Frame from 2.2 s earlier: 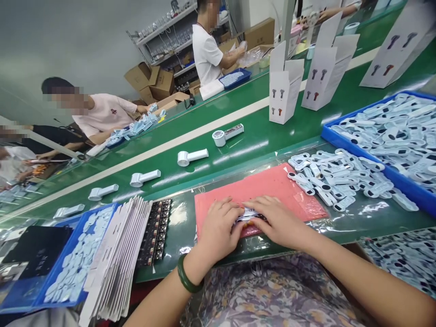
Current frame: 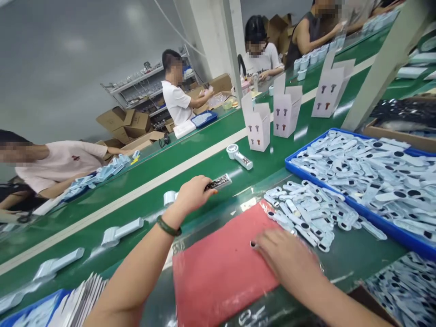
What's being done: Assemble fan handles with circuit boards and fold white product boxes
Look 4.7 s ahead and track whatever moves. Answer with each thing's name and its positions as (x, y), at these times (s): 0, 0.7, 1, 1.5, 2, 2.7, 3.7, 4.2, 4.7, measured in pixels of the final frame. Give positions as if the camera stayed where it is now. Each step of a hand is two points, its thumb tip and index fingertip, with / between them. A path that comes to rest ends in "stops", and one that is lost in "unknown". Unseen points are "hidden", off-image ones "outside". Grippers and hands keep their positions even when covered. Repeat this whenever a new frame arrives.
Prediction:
light blue handheld fan: (213, 184) (220, 276) (225, 273) (235, 289) (238, 292) (222, 170) (234, 166) stops
light blue handheld fan: (172, 197) (172, 197) (172, 197) (172, 197) (172, 197) (172, 197) (204, 319) (224, 318) outside
light blue handle cover: hidden (229, 272) (231, 270) (240, 282) (242, 284) (227, 174) hidden hidden hidden
light blue handle cover: hidden hidden hidden hidden hidden (265, 219) (236, 274) (242, 289) (243, 299)
left hand: (215, 191)/(211, 188) (229, 282)/(228, 272) (225, 274)/(228, 274) (232, 297)/(236, 288) (230, 298)/(235, 280) (216, 171)/(221, 160) (238, 291)/(232, 270) (237, 300)/(236, 292) (236, 308)/(241, 297)

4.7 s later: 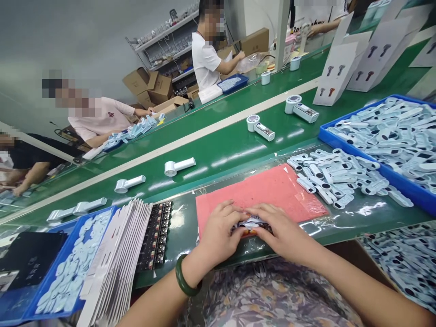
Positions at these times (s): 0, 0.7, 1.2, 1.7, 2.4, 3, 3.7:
light blue handheld fan: (248, 223) (245, 164) (245, 126) stops
light blue handheld fan: (180, 166) (180, 166) (180, 166) (197, 173) (251, 208) (249, 215) (254, 222)
light blue handle cover: (252, 223) (248, 172) hidden hidden hidden hidden hidden
light blue handle cover: hidden hidden (288, 161) (263, 204) (256, 206) (254, 213) (256, 221)
left hand: (245, 226)/(251, 220) (231, 166)/(238, 162) (212, 143)/(209, 133) (195, 179)/(192, 170) (250, 212)/(251, 207) (248, 222)/(252, 217) (252, 227)/(256, 220)
right hand: (254, 224)/(242, 213) (299, 175)/(297, 170) (286, 161)/(288, 164) (264, 206)/(258, 201) (254, 208)/(255, 206) (257, 224)/(250, 207) (260, 226)/(249, 214)

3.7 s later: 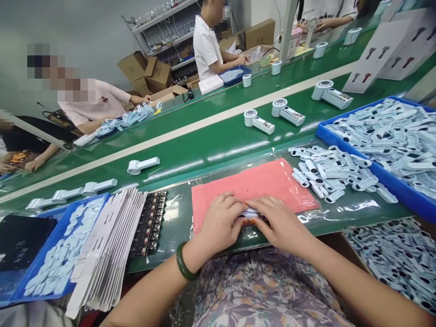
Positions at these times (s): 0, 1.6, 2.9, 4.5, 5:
light blue handheld fan: (248, 213) (252, 128) stops
light blue handheld fan: (143, 164) (163, 160) (226, 205) (223, 119) (223, 119)
light blue handle cover: hidden (276, 159) (236, 205) hidden hidden
left hand: (245, 219)/(250, 212) (175, 169)/(171, 160) (230, 212)/(234, 205) unknown
right hand: (253, 218)/(244, 206) (276, 167)/(275, 166) (239, 210)/(233, 198) unknown

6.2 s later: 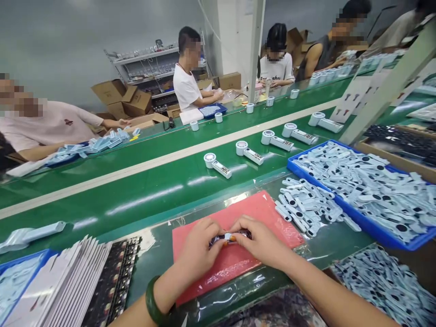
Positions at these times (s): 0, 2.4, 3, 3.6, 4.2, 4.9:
light blue handheld fan: (223, 239) (227, 161) stops
light blue handheld fan: (34, 236) (170, 194) (229, 237) (230, 243) (230, 253) (201, 168)
light blue handle cover: hidden hidden (233, 231) (230, 245) (233, 251) hidden
left hand: (224, 238)/(227, 240) (184, 211)/(189, 201) (231, 249)/(226, 229) (228, 250)/(227, 249) (227, 258)/(231, 248) (192, 163)/(203, 163)
right hand: (235, 234)/(232, 237) (283, 210)/(282, 207) (238, 234)/(237, 228) (236, 245)/(233, 241) (237, 256)/(227, 242) unknown

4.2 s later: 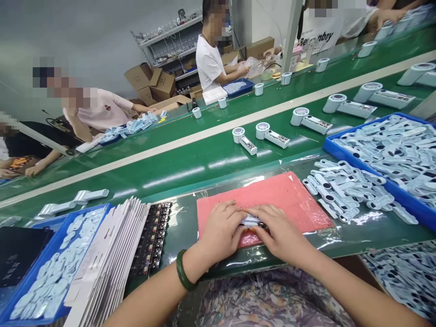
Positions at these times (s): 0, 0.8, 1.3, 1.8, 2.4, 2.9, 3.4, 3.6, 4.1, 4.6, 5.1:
light blue handheld fan: (248, 221) (223, 142) (243, 136) stops
white product box: hidden hidden hidden hidden (48, 284) hidden (265, 183) (310, 176) hidden hidden hidden
left hand: (244, 224)/(249, 217) (214, 139)/(225, 139) unknown

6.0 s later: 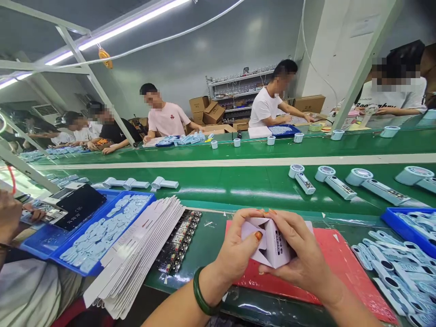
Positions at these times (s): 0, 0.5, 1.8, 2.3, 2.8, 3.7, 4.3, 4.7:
white product box: (269, 242) (268, 228) (301, 167) stops
white product box: hidden hidden hidden (148, 237) (199, 235) (266, 211) (275, 227) (287, 230)
left hand: (263, 234)/(261, 217) (269, 253)/(246, 202) (150, 234)/(145, 226) (133, 237)/(138, 230) (203, 256)/(212, 241) (260, 236)/(254, 193) (276, 245)/(262, 204) (273, 240)/(292, 241)
right hand: (259, 268)/(270, 213) (269, 245)/(273, 209) (288, 196)/(297, 191) (226, 229)/(225, 222) (231, 239)/(224, 222) (316, 221)/(305, 200) (302, 241)/(311, 219) (306, 240)/(293, 223)

